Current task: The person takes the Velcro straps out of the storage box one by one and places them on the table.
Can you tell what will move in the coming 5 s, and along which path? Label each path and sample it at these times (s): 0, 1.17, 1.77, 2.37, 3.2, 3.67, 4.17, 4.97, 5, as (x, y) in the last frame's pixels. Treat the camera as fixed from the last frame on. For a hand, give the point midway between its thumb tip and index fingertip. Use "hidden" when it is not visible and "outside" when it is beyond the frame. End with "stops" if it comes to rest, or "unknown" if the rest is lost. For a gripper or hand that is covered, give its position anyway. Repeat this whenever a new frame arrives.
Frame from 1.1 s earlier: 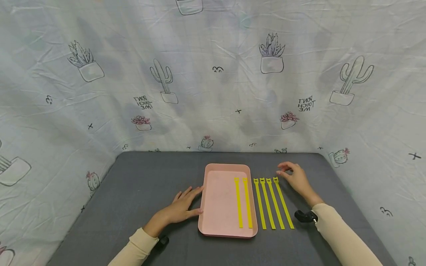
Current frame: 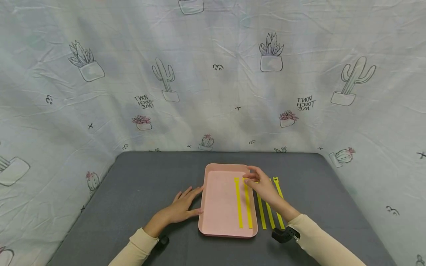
yellow Velcro strap: (239, 202) (240, 204) (235, 203) (227, 202) stops
right hand: (245, 174) (231, 189) (227, 189) (219, 189) (226, 170) (223, 175) (222, 178) stops

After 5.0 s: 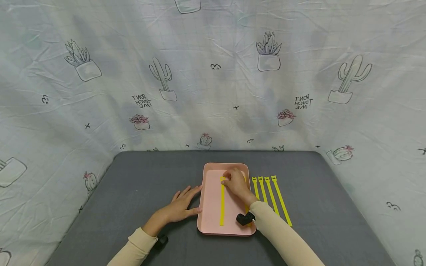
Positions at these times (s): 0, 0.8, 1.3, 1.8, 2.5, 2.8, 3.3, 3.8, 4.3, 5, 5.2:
yellow Velcro strap: (223, 201) (222, 200) (219, 195) (220, 195) (220, 194) (220, 193) (217, 183) (218, 180) (221, 177) (222, 172) (222, 172)
right hand: (220, 181) (220, 179) (219, 175) (218, 176) (218, 173) (217, 172) (215, 163) (216, 159) (218, 158) (220, 155) (221, 154)

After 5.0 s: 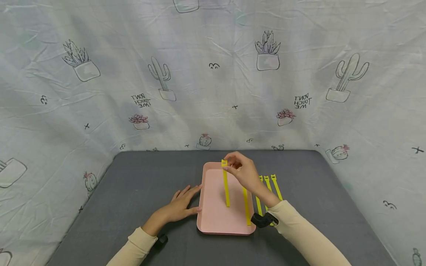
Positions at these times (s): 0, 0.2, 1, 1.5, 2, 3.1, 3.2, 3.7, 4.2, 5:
yellow Velcro strap: (226, 184) (228, 184) (240, 187) (258, 189) (277, 185) (303, 202) (303, 203) (295, 200) (292, 199) (292, 194)
right hand: (222, 164) (223, 163) (236, 159) (251, 160) (270, 159) (293, 174) (293, 174) (287, 174) (283, 175) (280, 174)

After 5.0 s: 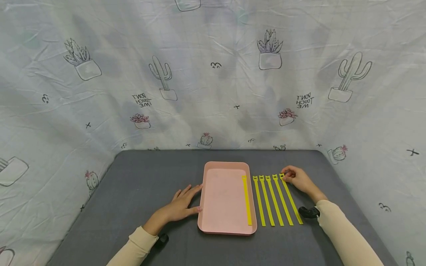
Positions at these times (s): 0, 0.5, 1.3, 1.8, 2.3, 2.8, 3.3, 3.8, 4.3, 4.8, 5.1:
yellow Velcro strap: (247, 199) (247, 199) (247, 199) (247, 199) (247, 199) (247, 199) (247, 199) (251, 206) (246, 176) stops
right hand: (282, 177) (281, 176) (279, 167) (265, 168) (253, 171) (248, 177) (246, 180) (239, 182) (236, 182) (237, 185) (237, 186)

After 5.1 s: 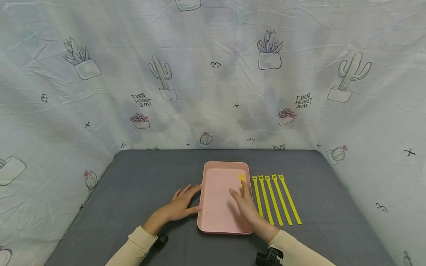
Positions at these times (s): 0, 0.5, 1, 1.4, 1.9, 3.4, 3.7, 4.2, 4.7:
yellow Velcro strap: (242, 179) (239, 179) (239, 195) (237, 194) (232, 199) (225, 201) stops
right hand: (234, 185) (231, 187) (229, 187) (226, 186) (225, 188) (218, 188) (225, 177) stops

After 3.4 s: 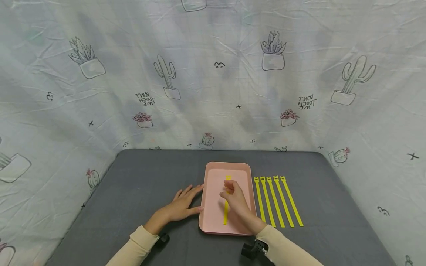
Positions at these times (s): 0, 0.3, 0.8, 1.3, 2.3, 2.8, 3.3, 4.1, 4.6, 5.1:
yellow Velcro strap: (227, 202) (227, 199) (227, 199) (227, 200) (226, 200) (225, 199) (224, 200) (226, 200) (227, 195) (236, 194)
right hand: (220, 188) (227, 177) (226, 175) (226, 177) (225, 180) (225, 180) (225, 179) (222, 177) (221, 170) (232, 167)

